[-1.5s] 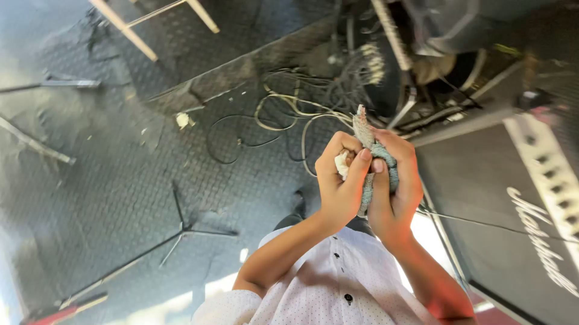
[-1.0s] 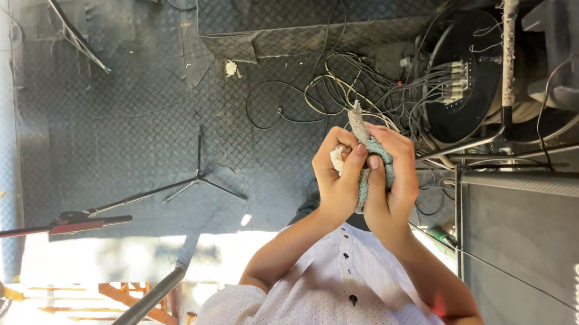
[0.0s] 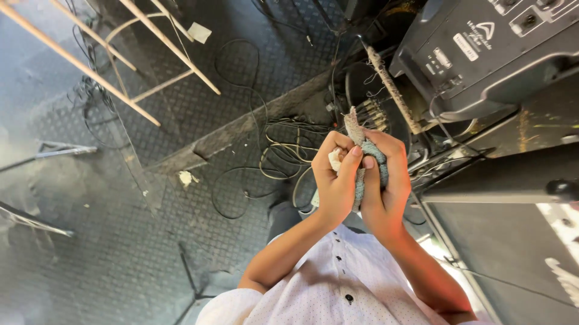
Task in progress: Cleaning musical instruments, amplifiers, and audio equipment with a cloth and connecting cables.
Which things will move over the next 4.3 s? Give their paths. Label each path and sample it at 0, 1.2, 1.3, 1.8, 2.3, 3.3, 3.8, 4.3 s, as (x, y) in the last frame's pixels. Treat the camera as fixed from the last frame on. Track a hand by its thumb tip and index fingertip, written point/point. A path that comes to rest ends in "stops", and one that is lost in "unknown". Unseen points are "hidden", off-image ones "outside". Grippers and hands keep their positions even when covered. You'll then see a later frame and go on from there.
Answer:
grey-green cleaning cloth: (368, 155) (499, 92) (559, 88) outside outside outside outside outside
crumpled white tissue: (336, 159) (460, 80) (516, 74) outside hidden hidden hidden outside
left hand: (357, 147)/(352, 159) (488, 79)/(476, 88) (547, 72)/(533, 80) outside outside outside outside outside
right hand: (374, 160)/(371, 135) (480, 95)/(511, 73) (542, 87)/(574, 69) outside outside outside outside outside

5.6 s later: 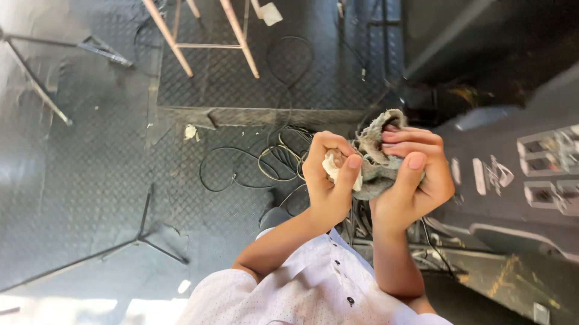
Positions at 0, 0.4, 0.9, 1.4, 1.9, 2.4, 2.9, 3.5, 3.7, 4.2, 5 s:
grey-green cleaning cloth: (378, 155) (176, 112) (113, 112) outside outside outside outside outside outside outside outside
crumpled white tissue: (337, 169) (263, 153) (195, 172) (145, 114) (112, 88) (89, 75) (142, 66) (216, 52) (232, 45) hidden hidden
left hand: (356, 155)/(348, 153) (194, 122)/(192, 127) (14, 161)/(77, 167) outside outside outside outside outside outside outside outside
right hand: (409, 153)/(390, 151) (160, 110)/(175, 88) (103, 85)/(111, 90) outside outside outside outside outside outside outside outside

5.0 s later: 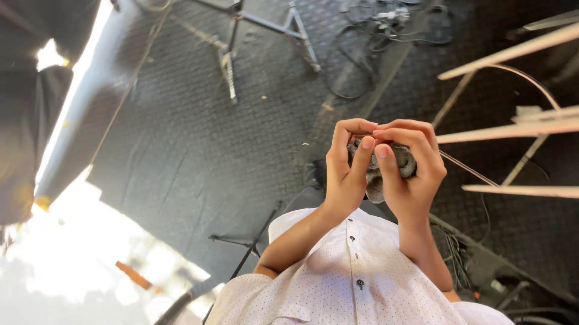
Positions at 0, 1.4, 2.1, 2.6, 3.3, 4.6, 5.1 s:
grey-green cleaning cloth: (389, 162) outside outside outside outside outside outside
left hand: (370, 137)/(371, 128) outside outside outside outside outside outside
right hand: (375, 143)/(381, 139) outside outside outside outside outside outside

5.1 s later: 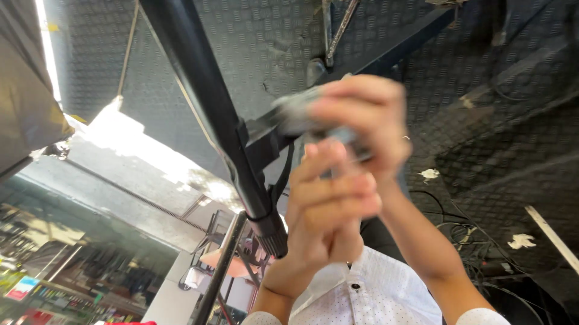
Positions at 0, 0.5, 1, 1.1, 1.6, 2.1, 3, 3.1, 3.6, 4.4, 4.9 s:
grey-green cleaning cloth: (308, 113) (347, 74) (382, 32) (373, 47) (396, 33) (406, 25) (495, 199) (497, 263) outside outside outside
left hand: (356, 196)/(368, 198) (358, 140)/(368, 135) (423, 72)/(434, 49) (435, 64)/(448, 46) (454, 47)/(465, 35) (458, 38)/(466, 32) (491, 194)/(493, 177) (486, 258)/(495, 230) outside outside outside
right hand: (323, 134)/(323, 104) (343, 79)/(352, 65) (385, 40)/(398, 39) (388, 45)/(400, 44) (409, 28)/(416, 31) (427, 32)/(427, 31) (508, 195)/(504, 179) (513, 268)/(518, 247) outside outside outside

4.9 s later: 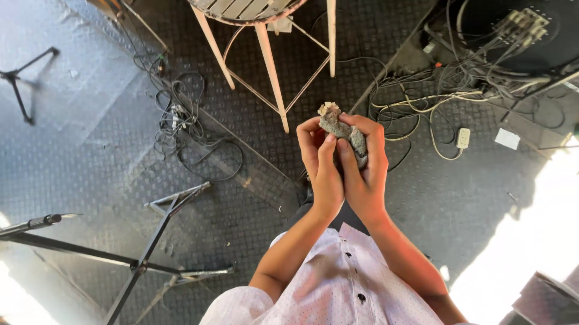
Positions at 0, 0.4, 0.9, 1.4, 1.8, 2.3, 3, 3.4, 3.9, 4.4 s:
grey-green cleaning cloth: (346, 135) (325, 31) outside outside outside outside outside (377, 82) (521, 211) hidden
black DI box labelled Guitar 2: hidden outside outside outside outside outside outside outside (562, 129) outside
short black patch cable with jack plugs: hidden outside outside outside outside outside outside (422, 23) outside (569, 97)
left hand: (330, 137)/(328, 124) (314, 41)/(306, 31) outside outside outside (174, 1)/(155, 7) outside (352, 49)/(336, 19) (512, 143)/(508, 113) outside
right hand: (346, 142)/(349, 120) (329, 33)/(324, 12) outside outside outside outside outside (414, 42)/(405, 59) (533, 184)/(546, 154) outside/(577, 134)

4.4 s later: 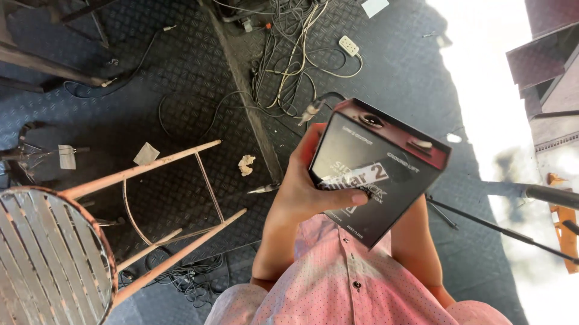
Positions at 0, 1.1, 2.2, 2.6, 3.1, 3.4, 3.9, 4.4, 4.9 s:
black DI box labelled Guitar 2: (375, 173) outside outside outside outside outside outside outside outside
short black patch cable with jack plugs: (324, 99) outside outside outside outside outside outside outside outside
left hand: (363, 198)/(347, 135) outside outside outside outside outside outside outside outside
right hand: (369, 151)/(359, 125) outside outside outside outside outside outside outside outside

